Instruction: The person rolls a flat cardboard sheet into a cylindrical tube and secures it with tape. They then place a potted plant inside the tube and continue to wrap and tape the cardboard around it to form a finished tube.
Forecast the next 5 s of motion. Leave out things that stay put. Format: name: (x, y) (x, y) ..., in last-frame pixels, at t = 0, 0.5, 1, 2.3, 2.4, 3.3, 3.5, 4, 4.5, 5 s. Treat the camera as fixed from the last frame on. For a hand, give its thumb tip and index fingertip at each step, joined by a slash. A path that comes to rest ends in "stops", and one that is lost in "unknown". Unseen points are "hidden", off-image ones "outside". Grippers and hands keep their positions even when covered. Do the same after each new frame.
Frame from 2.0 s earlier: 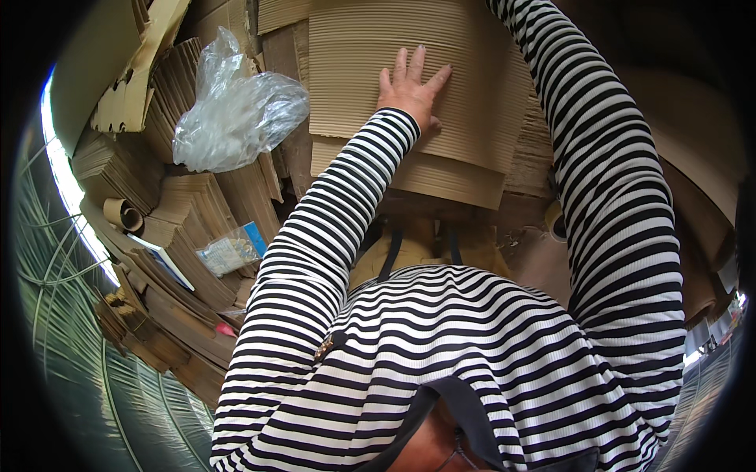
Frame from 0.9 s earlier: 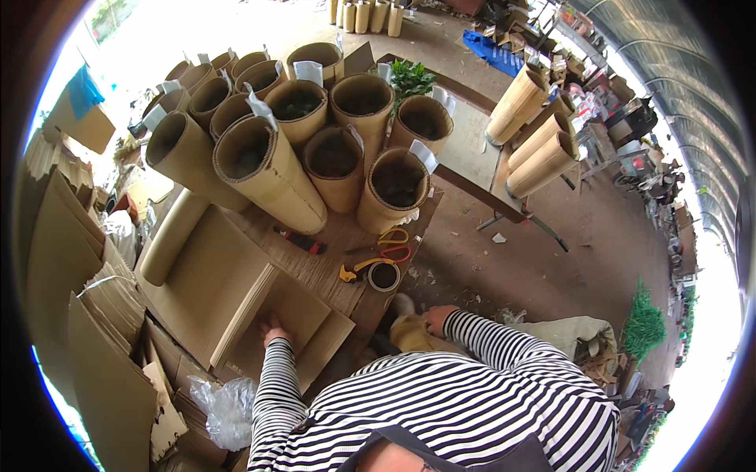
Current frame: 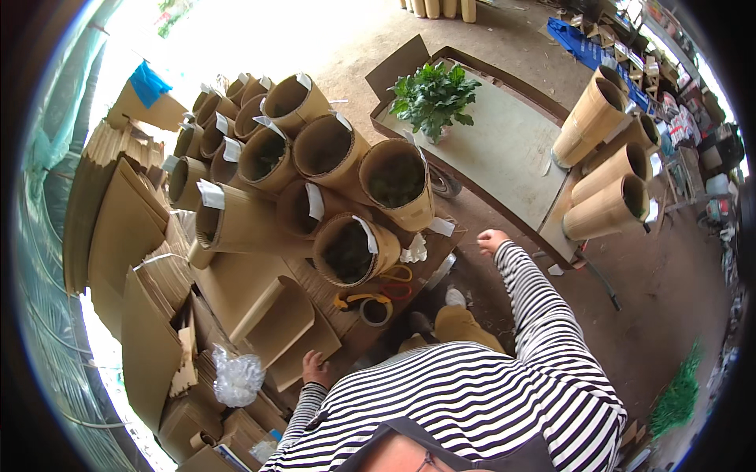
leafy potted plant: (433, 104) (433, 104) (430, 86) (438, 84) (446, 86) (389, 465) outside outside (223, 411) (174, 417)
small white label: hidden hidden hidden hidden hidden (441, 286) (325, 366) (325, 304) (327, 266) hidden
left hand: (328, 365)/(321, 355) (339, 396)/(335, 395) (350, 394)/(347, 395) (366, 388)/(363, 388) (368, 389)/(365, 388) (381, 378)/(344, 340) (364, 402)/(307, 371) (293, 410)/(300, 386) (283, 399)/(294, 380) (273, 356)/(282, 336)
right hand: (476, 242)/(477, 239) (436, 156)/(439, 151) (431, 140)/(439, 134) (447, 135)/(453, 132) (458, 137)/(463, 133) (474, 314)/(459, 288) (374, 383)/(362, 358) (264, 390)/(259, 387) (339, 266)/(335, 277) (270, 351)/(279, 323)

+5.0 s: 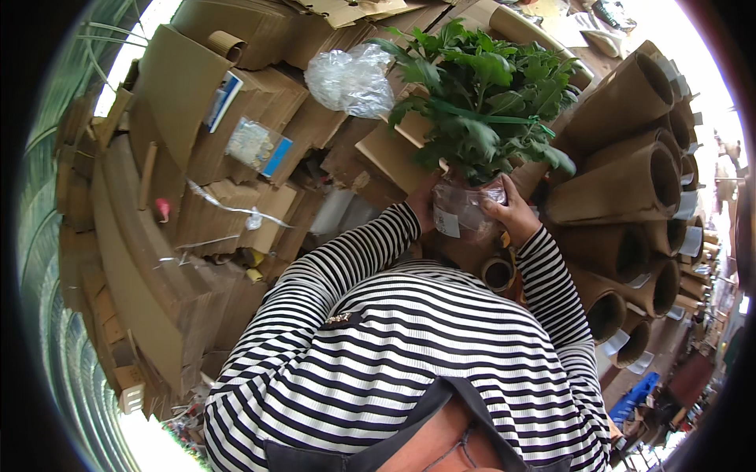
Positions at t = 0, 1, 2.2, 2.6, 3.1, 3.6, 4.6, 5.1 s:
leafy potted plant: (475, 136) (460, 156) (469, 158) (469, 153) (475, 151) (464, 147) (434, 166) (434, 154)
corrugated cardboard wrapping sheet: (396, 153) (396, 153) (396, 153) (396, 153) (396, 153) (396, 153) (407, 183) (418, 172)
left hand: (439, 164)/(467, 175) (468, 164)/(482, 165) (462, 169)/(473, 167) (446, 157)/(454, 154) (438, 152)/(442, 156) (416, 208)/(406, 207) (452, 235)/(444, 225) (462, 208)/(471, 189)
right hand: (481, 196)/(490, 177) (493, 174)/(504, 162) (505, 178)/(524, 169) (498, 177)/(521, 164) (502, 177)/(518, 168) (493, 173)/(516, 164) (459, 196)/(478, 189) (458, 193)/(476, 189)

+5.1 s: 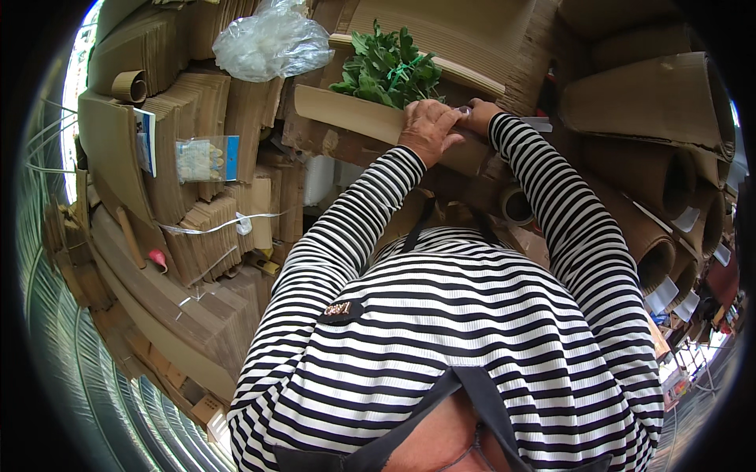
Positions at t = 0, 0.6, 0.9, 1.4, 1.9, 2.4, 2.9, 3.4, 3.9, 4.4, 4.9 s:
leafy potted plant: (404, 80) (407, 84) (410, 89) (410, 95) (410, 91) (402, 93) (407, 110) (425, 90) (397, 62) (380, 47) hidden
corrugated cardboard wrapping sheet: (384, 120) (385, 119) (381, 125) (378, 133) (381, 126) (360, 133) (404, 145) (401, 117) (396, 101) (398, 105) (416, 87)
left hand: (458, 138)/(462, 114) (454, 151)/(453, 125) (443, 152)/(446, 140) (439, 150)/(441, 143) (446, 141)/(453, 132) (451, 126)/(453, 117) (427, 93)/(407, 84) (423, 69)/(404, 59) (461, 122)/(478, 98) (444, 94)/(447, 77) (435, 56)/(421, 46)
right hand: (448, 118)/(469, 104) (478, 170)/(476, 107) (478, 167)/(473, 106) (474, 166)/(478, 108) (481, 172)/(475, 107) (462, 169)/(469, 122) (464, 165)/(469, 119) (471, 129)/(474, 97) (477, 117)/(478, 94) (457, 138)/(461, 109) (469, 135)/(485, 82)

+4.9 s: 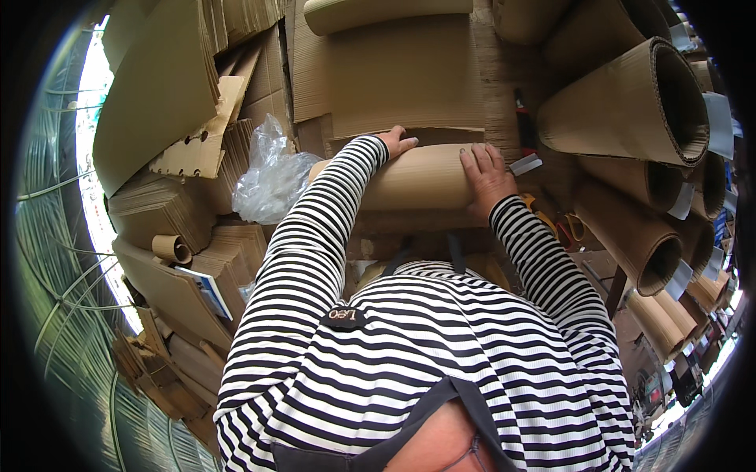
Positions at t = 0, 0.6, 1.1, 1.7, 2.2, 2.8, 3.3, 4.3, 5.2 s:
corrugated cardboard wrapping sheet: (413, 177) (409, 168) (396, 168) (400, 161) (397, 153) (397, 130) (403, 116) (400, 146) (408, 119)
curled corrugated cardboard stock roll: (390, 35) (390, 35) (390, 35) (390, 35) (390, 35) (390, 35) (390, 35) (390, 43) (401, 70)
left hand: (415, 140)/(400, 130) (412, 137)/(400, 130) (433, 125)/(419, 138) (457, 183)/(457, 134) (455, 167)/(455, 130) (451, 162)/(452, 102) (443, 149)/(453, 98) (453, 169)/(463, 113) (444, 123)/(456, 81)
right hand: (473, 203)/(466, 152) (473, 187)/(465, 128) (477, 180)/(464, 126) (481, 172)/(465, 147) (475, 176)/(465, 123) (460, 161)/(468, 116) (467, 150)/(460, 123) (475, 108)/(487, 105) (466, 135)/(473, 83)

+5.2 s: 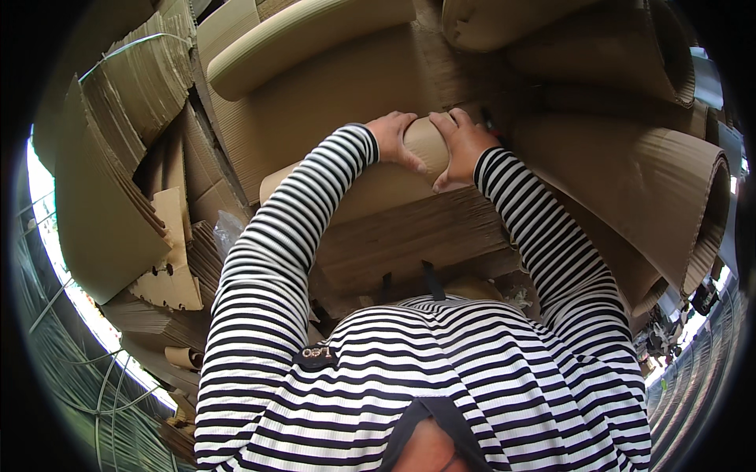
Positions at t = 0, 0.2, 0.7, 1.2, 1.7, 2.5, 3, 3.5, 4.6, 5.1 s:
corrugated cardboard wrapping sheet: (372, 179) (357, 168) (382, 195) (389, 255) (388, 251) (376, 249) (376, 253) (390, 242) (390, 252) (390, 255)
curled corrugated cardboard stock roll: (317, 57) (317, 57) (317, 57) (317, 57) (317, 57) (317, 57) (317, 57) (317, 57) (317, 57) (360, 119)
red and black utility knife: (497, 146) (497, 146) (497, 146) (497, 146) (499, 136) (352, 228) (330, 244) (387, 233) (505, 167) (482, 171)
left hand: (413, 174)/(414, 111) (413, 182)/(413, 107) (416, 208)/(418, 137) (432, 264)/(438, 211) (438, 263)/(444, 216) (457, 251)/(459, 223) (459, 234)/(459, 206) (460, 246)/(465, 213) (441, 267)/(450, 229) (441, 271)/(453, 232)
right hand: (441, 184)/(436, 115) (435, 174)/(433, 105) (483, 167)/(462, 160) (462, 262)/(463, 211) (482, 150)/(490, 133) (383, 218)/(353, 204) (342, 235)/(323, 230) (393, 226)/(373, 220) (510, 188)/(492, 168) (457, 147)/(459, 143)

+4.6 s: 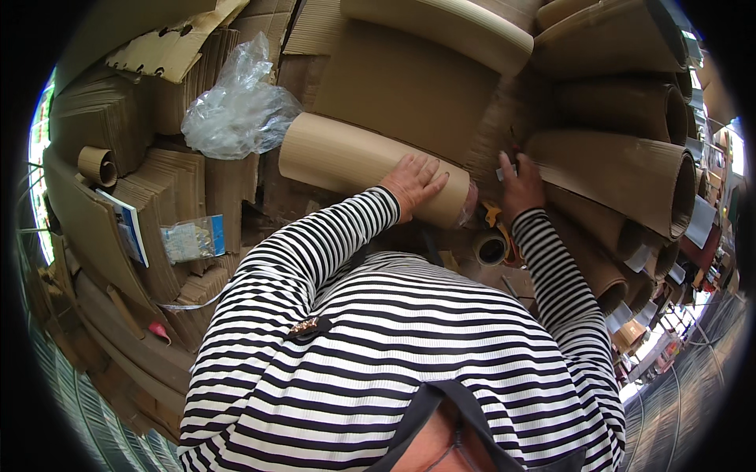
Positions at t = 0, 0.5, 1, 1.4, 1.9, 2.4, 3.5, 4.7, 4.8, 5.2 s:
corrugated cardboard wrapping sheet: (376, 169) (374, 171) (374, 171) (370, 173) (365, 168) (365, 187) (360, 224) (357, 215) (356, 210) (359, 200)
curled corrugated cardboard stock roll: (425, 50) (431, 52) (404, 34) (411, 43) stops
red and black utility knife: (515, 153) (494, 149) stops
left hand: (410, 211)/(444, 175) (408, 216)/(446, 179) (411, 215)/(447, 179) (414, 211)/(446, 177) (424, 180)/(425, 162) (438, 179)/(442, 177) (389, 252)/(414, 227) (390, 230)/(415, 202) (390, 221)/(416, 190) (387, 218)/(413, 177)
right hand: (505, 177)/(501, 153) (472, 132)/(473, 132) (484, 71)/(485, 68) (466, 121)/(483, 101) (430, 223)/(443, 163) (427, 234)/(438, 184) (432, 277)/(442, 261) (438, 235)/(448, 224) (425, 243)/(445, 228) (416, 206)/(430, 187)

